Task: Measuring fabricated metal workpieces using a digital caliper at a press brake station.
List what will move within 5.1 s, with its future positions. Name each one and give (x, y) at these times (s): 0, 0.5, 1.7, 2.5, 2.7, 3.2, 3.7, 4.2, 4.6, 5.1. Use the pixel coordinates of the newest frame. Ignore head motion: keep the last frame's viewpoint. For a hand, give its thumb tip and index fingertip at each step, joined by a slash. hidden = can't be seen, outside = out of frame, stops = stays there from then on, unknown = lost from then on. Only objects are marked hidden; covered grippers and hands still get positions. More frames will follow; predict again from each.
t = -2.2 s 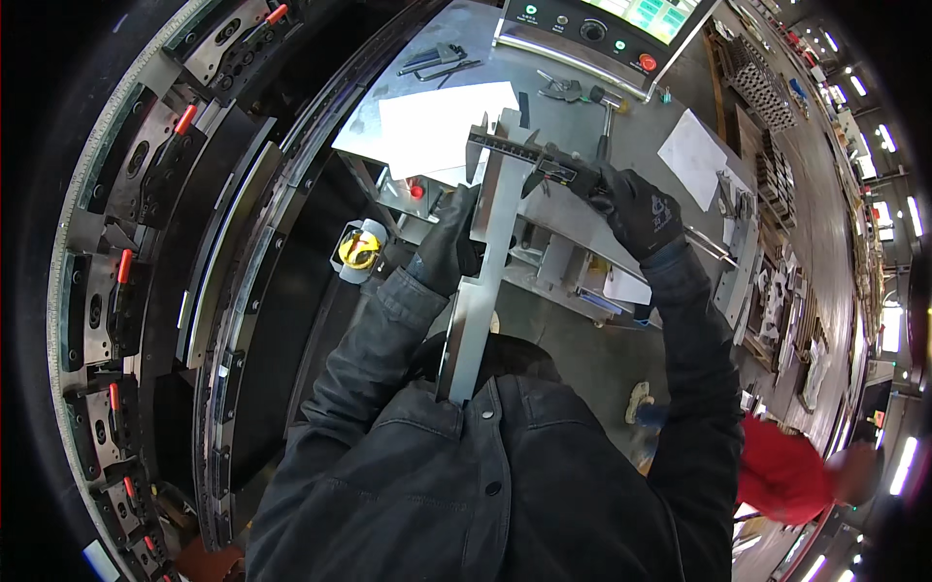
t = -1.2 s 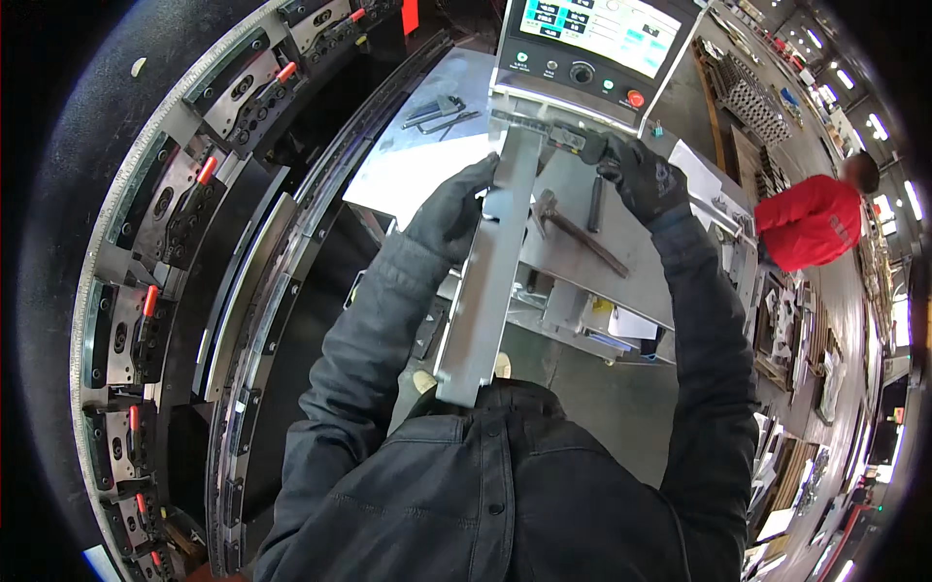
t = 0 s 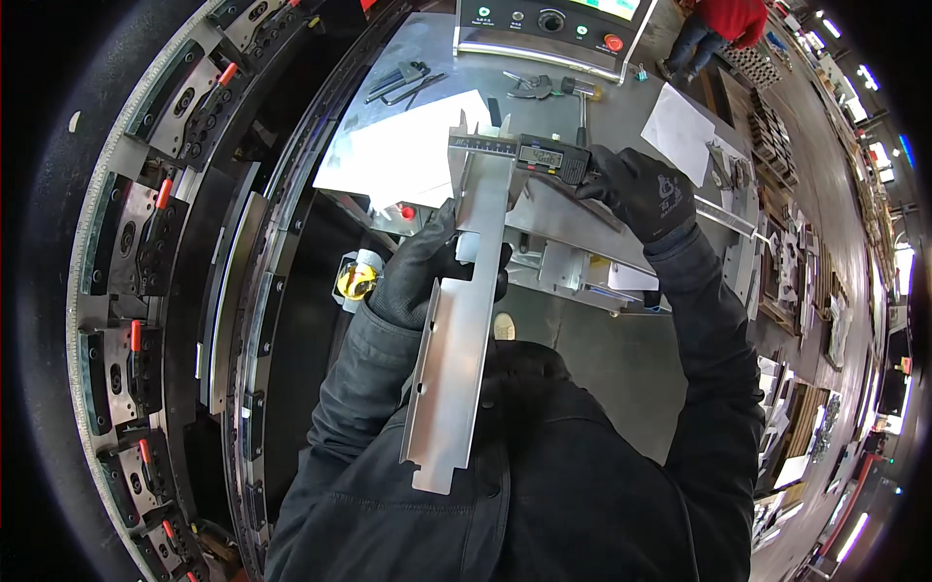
bent sheet metal workpiece: (475, 284) (475, 286) (504, 330) (494, 331) (492, 333) (490, 334) (488, 336) (501, 324) (493, 323) (492, 325)
digital caliper: (545, 156) (544, 159) (565, 229) (556, 209) (556, 201) (556, 200) (555, 199) (574, 192) (575, 247) (559, 287)
left hand: (444, 213)/(481, 204) (445, 223)/(474, 209) (485, 282)/(509, 274) (475, 280)/(497, 270) (465, 275)/(499, 276) (466, 269)/(498, 273) (469, 273)/(487, 273) (491, 313)/(499, 283) (490, 319)/(496, 284) (493, 311)/(498, 274)
right hand: (601, 180)/(600, 144) (594, 185)/(600, 148) (595, 253)/(600, 216) (591, 230)/(595, 194) (592, 220)/(594, 183) (588, 223)/(595, 185) (584, 225)/(596, 186) (605, 218)/(607, 180) (616, 277)/(618, 227) (602, 305)/(604, 255)

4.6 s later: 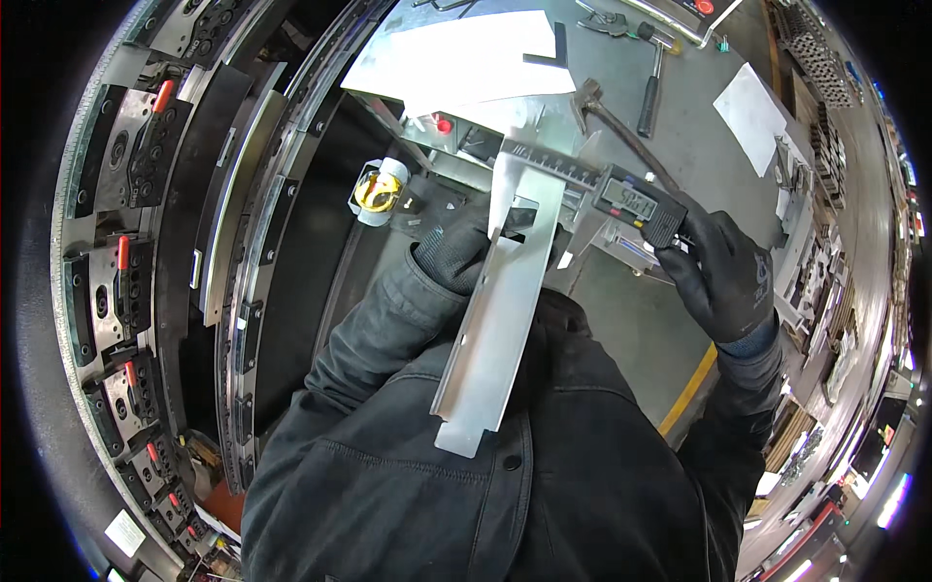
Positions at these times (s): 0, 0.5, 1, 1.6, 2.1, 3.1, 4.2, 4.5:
bent sheet metal workpiece: (518, 259) (518, 262) (508, 260) (506, 259) (494, 261) (494, 260) (484, 266) (477, 268)
digital caliper: (629, 201) (602, 239) (590, 237) (588, 237) (576, 238) (578, 239) (569, 313) (561, 316)
left hand: (516, 254)/(530, 218) (522, 246)/(534, 207) (519, 251)/(533, 209) (516, 250)/(530, 206) (510, 259)/(528, 213) (506, 264)/(525, 217) (495, 254)/(500, 208) (456, 302)/(459, 244)
right hand: (665, 245)/(681, 193) (643, 271)/(659, 218) (628, 275)/(648, 218) (622, 274)/(648, 223) (614, 270)/(645, 226) (614, 275)/(641, 221) (613, 348)/(638, 276) (614, 326)/(622, 270)

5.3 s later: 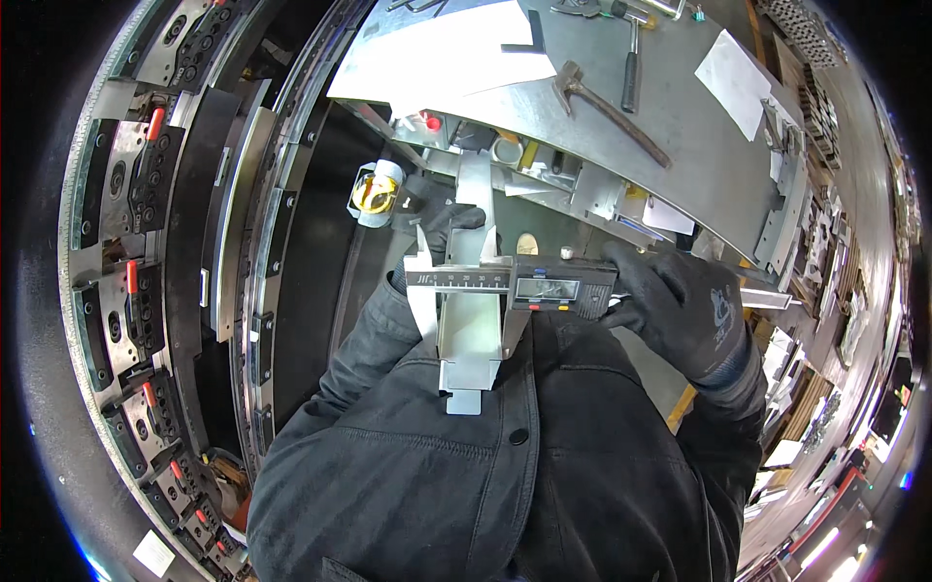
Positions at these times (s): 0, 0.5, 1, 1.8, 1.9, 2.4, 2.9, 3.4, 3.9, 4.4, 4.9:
bent sheet metal workpiece: (473, 259) (469, 261) (473, 248) (480, 189) (478, 192) (472, 203) (460, 220) (454, 223) stops
digital caliper: (550, 288) (541, 286) (548, 272) (589, 170) (589, 167) (568, 186) (537, 200) (529, 198) (524, 206) stops
left hand: (482, 264)/(484, 218) (469, 240)/(468, 210) (483, 216)/(497, 232) (472, 126)/(479, 121) (473, 130)/(481, 127) (462, 137)/(482, 139) (436, 157)/(485, 150) (425, 197)/(478, 186) (427, 176)/(479, 166) (437, 192)/(447, 158) (429, 186)/(470, 166)
right hand: (611, 307)/(623, 252) (629, 283)/(615, 255) (614, 271)/(612, 226) (629, 203)/(637, 151) (629, 201)/(636, 149) (614, 211)/(614, 154) (592, 230)/(597, 166) (584, 223)/(594, 165) (579, 234)/(597, 176) (574, 235)/(595, 179) (572, 239)/(591, 181)

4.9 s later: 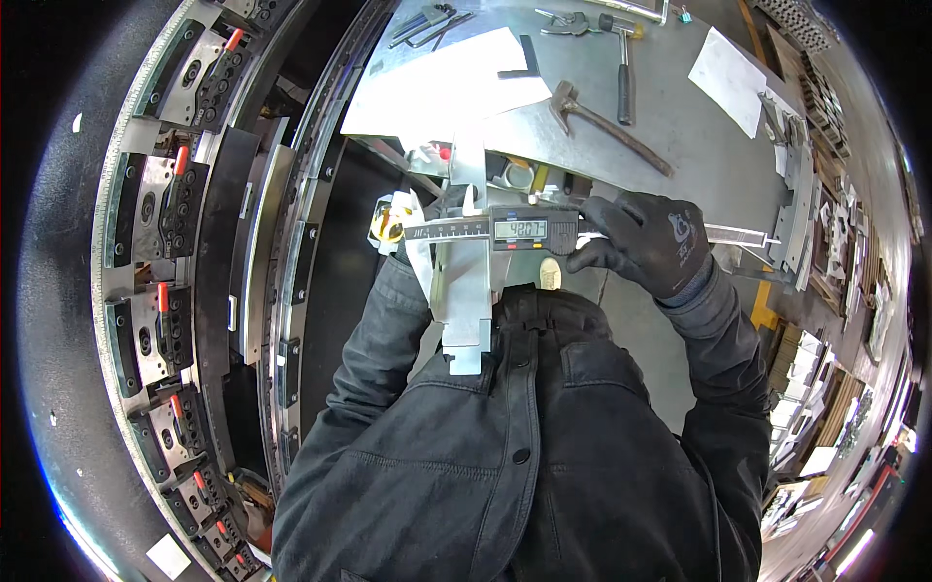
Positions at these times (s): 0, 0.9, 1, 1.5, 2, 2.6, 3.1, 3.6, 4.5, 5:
bent sheet metal workpiece: (467, 250) (469, 163) (481, 142) (485, 133) (465, 108) (433, 126) (488, 179) (487, 245) (487, 282) (514, 289)
digital caliper: (524, 228) (528, 183) (543, 180) (572, 183) (622, 146) (623, 145) (618, 159) (619, 182) (592, 216) (604, 225)
left hand: (439, 214)/(479, 192) (462, 150)/(453, 128) (461, 142)/(457, 117) (377, 119)/(408, 97) (428, 103)/(466, 95) (460, 166)/(430, 128) (501, 219)/(491, 214) (492, 270)/(496, 259) (488, 300)/(497, 285) (491, 309)/(502, 294)
right hand: (577, 255)/(590, 196) (535, 244)/(545, 208) (537, 243)/(548, 209) (554, 236)/(555, 211) (625, 202)/(632, 188) (628, 191)/(636, 174) (628, 208)/(643, 191) (648, 234)/(661, 191) (633, 263)/(646, 202) (633, 266)/(640, 214)

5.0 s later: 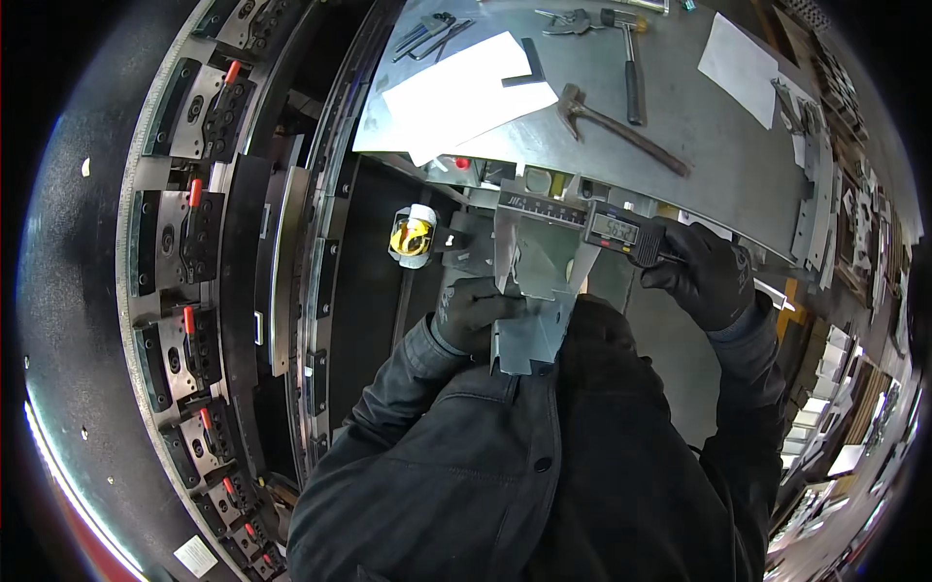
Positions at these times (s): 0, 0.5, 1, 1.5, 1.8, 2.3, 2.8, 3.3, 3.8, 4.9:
bent sheet metal workpiece: (533, 298) (495, 304) (475, 313) (512, 305) (604, 251) (575, 246) (554, 228) (551, 241) (555, 250) (548, 244)
digital caliper: (617, 231) (580, 238) (562, 249) (604, 239) (713, 205) (678, 175) (613, 96) (606, 116) stops
left hand: (511, 318)/(521, 304) (507, 329)/(520, 315) (506, 317)/(517, 303) (519, 308)/(524, 292) (572, 252)/(580, 246) (572, 270)/(576, 258) (541, 289)/(547, 278) (532, 294)/(536, 280) (524, 291)/(526, 274) (516, 270)/(509, 247)
right hand: (649, 272)/(653, 218) (643, 265)/(643, 219) (618, 281)/(638, 232) (653, 270)/(667, 223) (716, 249)/(733, 197) (706, 203)/(714, 158) (643, 121)/(640, 91) (636, 134)/(630, 101) (630, 140)/(637, 113) (624, 138)/(629, 109)

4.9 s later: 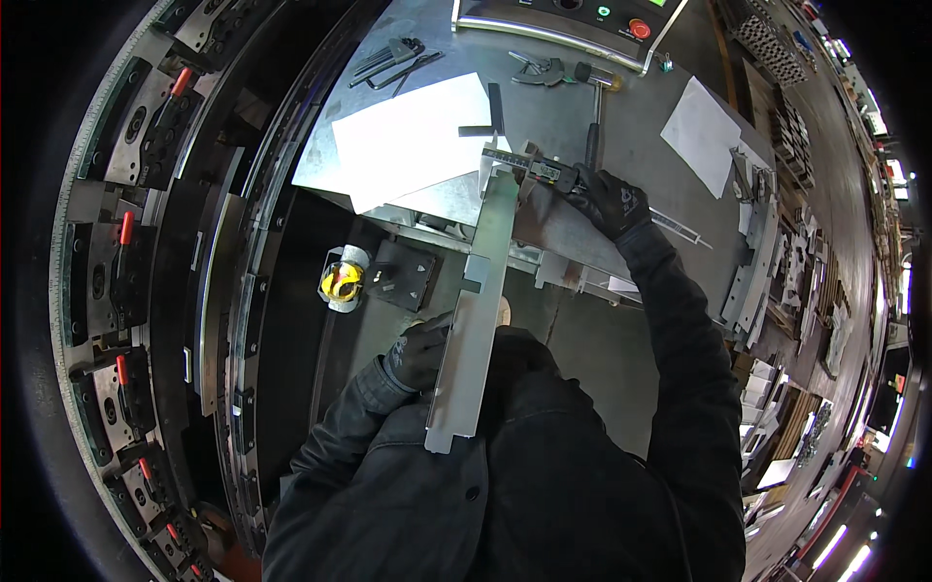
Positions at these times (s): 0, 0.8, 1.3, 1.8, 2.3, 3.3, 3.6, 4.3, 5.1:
bent sheet metal workpiece: (481, 295) (477, 288) (425, 278) (412, 283) (414, 292) (416, 299) (414, 299) (409, 300) (409, 305)
digital caliper: (552, 173) (546, 168) (577, 156) (507, 208) (504, 226) (505, 233) (497, 240) stops
left hand: (446, 318)/(441, 296) (441, 307)/(429, 284) (424, 322)/(404, 305) (419, 322)/(396, 308) (423, 318)/(396, 300) (436, 332)/(423, 312) (430, 331)/(422, 314) (423, 329)/(412, 305) (401, 335)/(393, 307)
right hand: (571, 193)/(581, 164) (569, 189)/(579, 163) (594, 200)/(594, 171) (526, 244)/(524, 226) (522, 255)/(527, 235) (528, 263)/(531, 233) (522, 270)/(529, 239) (514, 273)/(527, 241) (514, 276)/(525, 244)

